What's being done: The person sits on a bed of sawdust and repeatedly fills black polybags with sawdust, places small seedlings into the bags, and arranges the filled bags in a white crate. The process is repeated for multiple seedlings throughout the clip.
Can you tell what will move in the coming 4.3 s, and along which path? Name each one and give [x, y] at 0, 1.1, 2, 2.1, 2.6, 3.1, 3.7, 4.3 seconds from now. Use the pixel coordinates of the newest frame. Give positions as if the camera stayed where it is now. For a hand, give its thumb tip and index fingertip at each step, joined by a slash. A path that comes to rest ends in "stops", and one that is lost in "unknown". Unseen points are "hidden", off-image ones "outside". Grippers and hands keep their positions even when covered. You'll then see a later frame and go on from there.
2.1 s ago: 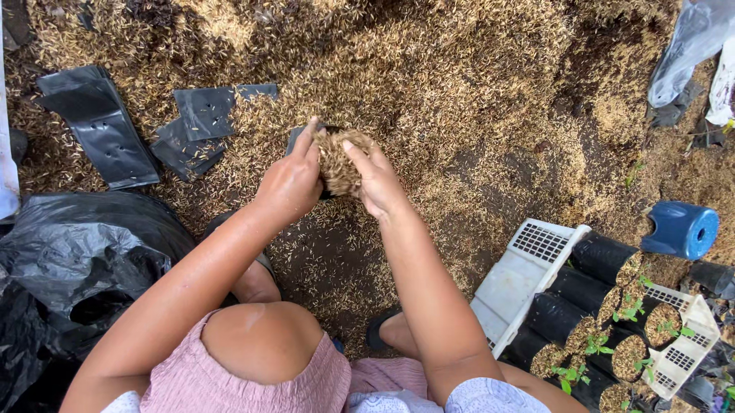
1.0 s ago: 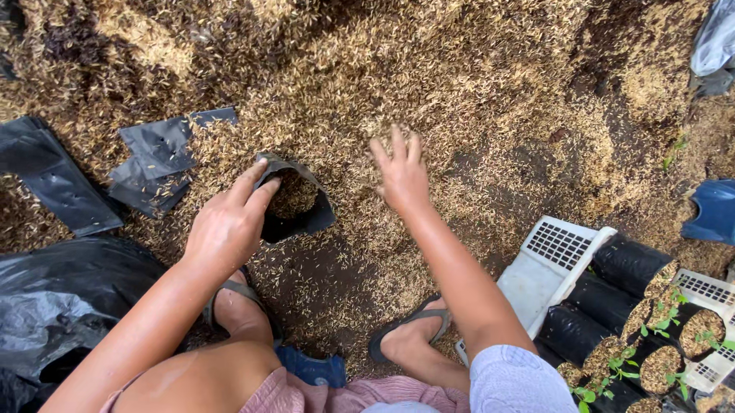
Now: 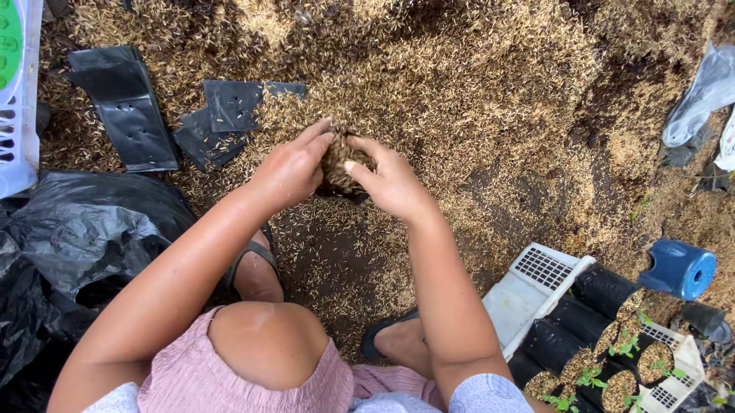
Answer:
open black polybag: [343, 170] [344, 185] [344, 185] [344, 185] [344, 185] [337, 188] [330, 183] [338, 186]
left hand: [312, 168]/[327, 137] [343, 216]/[345, 195] [308, 222]/[312, 217] [307, 223]/[311, 220] [312, 228]/[317, 221] [191, 291]/[188, 268] outside outside
right hand: [349, 165]/[353, 138] [413, 168]/[434, 147] [360, 186]/[370, 161] [391, 189]/[400, 170] [419, 222]/[430, 205] [369, 192]/[371, 180] [345, 198]/[356, 193] [402, 198]/[406, 186]

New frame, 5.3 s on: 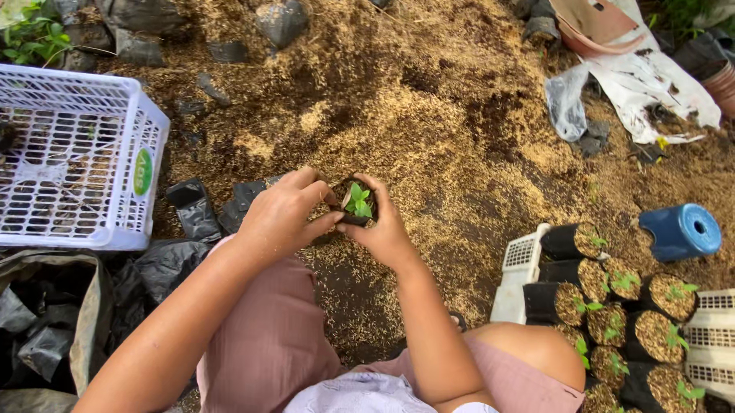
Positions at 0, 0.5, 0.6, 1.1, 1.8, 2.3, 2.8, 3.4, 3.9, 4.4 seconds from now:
green seedling with root ball: [358, 201] [382, 197] [391, 192] [423, 186] [440, 184] [413, 196] [413, 188] [463, 204] [466, 208] [473, 211]
small black seedling polybag: [356, 204] [378, 202] [386, 198] [406, 189] [438, 191] [410, 204] [409, 204] [431, 202] [433, 207] [474, 202]
left hand: [331, 221]/[322, 205] [283, 195]/[277, 185] [178, 193]/[164, 179] [296, 206]/[283, 172] [412, 204]/[410, 187] [374, 186]/[401, 185] [372, 187]/[397, 188] [423, 216]/[404, 183] [423, 203]/[418, 197] [477, 193]/[475, 189]
right hand: [335, 227]/[355, 174] [361, 221]/[382, 177] [369, 215]/[388, 175] [394, 211]/[408, 167] [420, 202]/[441, 175] [402, 222]/[418, 176] [394, 228]/[415, 178] [459, 204]/[440, 171] [454, 197]/[438, 181] [488, 205]/[460, 176]

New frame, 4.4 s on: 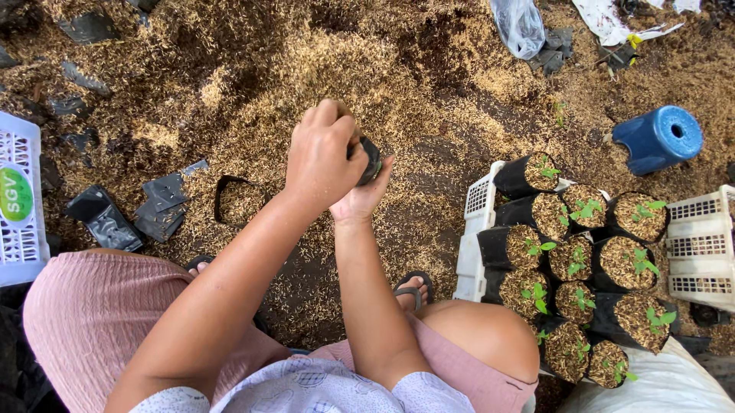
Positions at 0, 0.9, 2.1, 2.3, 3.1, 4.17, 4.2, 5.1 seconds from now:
open black polybag: [238, 202] [238, 202] [238, 202] [238, 202] [238, 202] [239, 195] [240, 195] [206, 190]
green seedling with root ball: [377, 169] [362, 168] [304, 176] [285, 183] [268, 187] [255, 156] [253, 157] [200, 187]
small black seedling polybag: [365, 159] [354, 152] outside outside hidden hidden hidden hidden
left hand: [354, 150]/[348, 146] [339, 145]/[335, 145] outside outside outside [229, 205]/[232, 193] [230, 206]/[232, 196] [179, 208]/[176, 199]
right hand: [393, 158]/[353, 130] [382, 157]/[339, 128] [333, 159]/[309, 153] [314, 166]/[288, 159] [299, 166]/[283, 165] [284, 154]/[273, 153] [282, 154]/[272, 154] [218, 213]/[215, 177]

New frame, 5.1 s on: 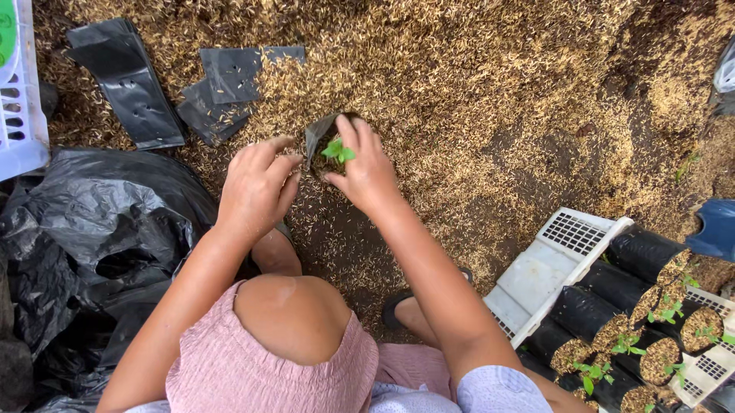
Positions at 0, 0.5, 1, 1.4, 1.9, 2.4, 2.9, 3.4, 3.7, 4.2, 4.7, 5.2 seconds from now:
open black polybag: [333, 149] [342, 151] [349, 148] [349, 146] [342, 149] [346, 150] stops
green seedling with root ball: [336, 153] [345, 148] [345, 148] [345, 148] [345, 148] [345, 148] [345, 148] [345, 148] [345, 148] [345, 148] [341, 163] [354, 156]
left hand: [297, 175]/[297, 159] [324, 164]/[317, 155] [322, 162]/[323, 143] [319, 155]/[326, 134] [313, 160]/[318, 138] [310, 167]/[313, 140] [333, 179]/[328, 133] [347, 190]/[347, 143] [340, 198]/[339, 167] [311, 141]/[305, 125] [310, 137]/[312, 120] [316, 147]/[319, 116]
right hand: [329, 177]/[343, 122] [368, 158]/[374, 137] [454, 155]/[489, 148] [388, 177]/[415, 143] [416, 154]/[404, 137] [462, 137]/[483, 132] [395, 106]/[434, 67] [404, 101]/[394, 86] [338, 108]/[324, 122] [366, 118]/[365, 112] [377, 127]/[373, 119] [391, 151]/[388, 138]

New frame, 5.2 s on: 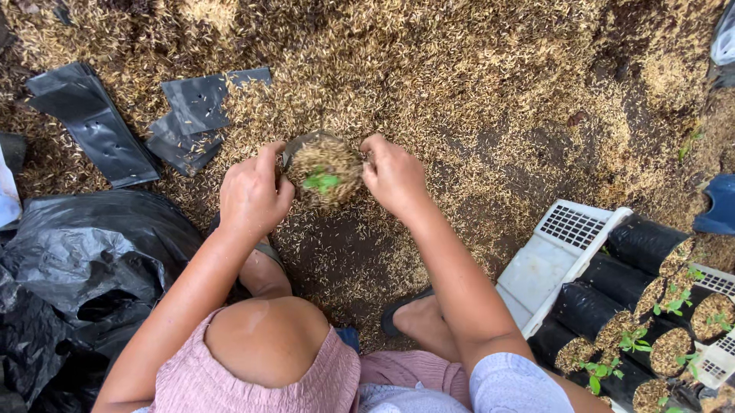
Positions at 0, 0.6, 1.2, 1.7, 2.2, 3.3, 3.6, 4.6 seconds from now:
small dark soil clump: hidden hidden hidden hidden hidden [405, 137] [382, 141] [350, 104]
left hand: [282, 176]/[281, 145] [285, 174]/[286, 145] [287, 191]/[278, 162] [289, 175]/[288, 150] [268, 183]/[264, 158] [277, 178]/[275, 158] [273, 178]/[273, 158] [280, 172]/[280, 150]
right hand: [364, 169]/[360, 156] [367, 174]/[363, 158] [370, 205]/[379, 164] [367, 173]/[357, 146] [389, 218]/[423, 178] [400, 141]/[395, 128] [394, 134]/[388, 124] [379, 167]/[383, 144]

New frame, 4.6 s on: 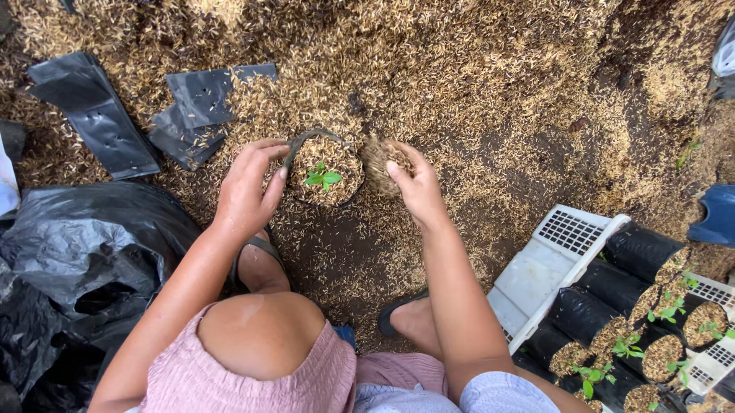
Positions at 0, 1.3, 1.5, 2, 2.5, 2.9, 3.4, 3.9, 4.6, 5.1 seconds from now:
left hand: [284, 170]/[285, 148] [297, 146]/[289, 140] [301, 141]/[295, 139] [350, 146]/[350, 141] [349, 142]/[349, 136] [331, 225]/[337, 212] [297, 197]/[278, 174] [297, 198]/[266, 161] [282, 173]/[270, 148] [298, 143]/[292, 135]
right hand: [383, 167]/[388, 144] [342, 159]/[329, 150] [318, 144]/[323, 146] [348, 163]/[348, 157] [352, 172]/[354, 166] [371, 211]/[358, 191] [354, 224]/[343, 201] [325, 220]/[309, 202] [305, 209]/[295, 178] [332, 157]/[326, 148]

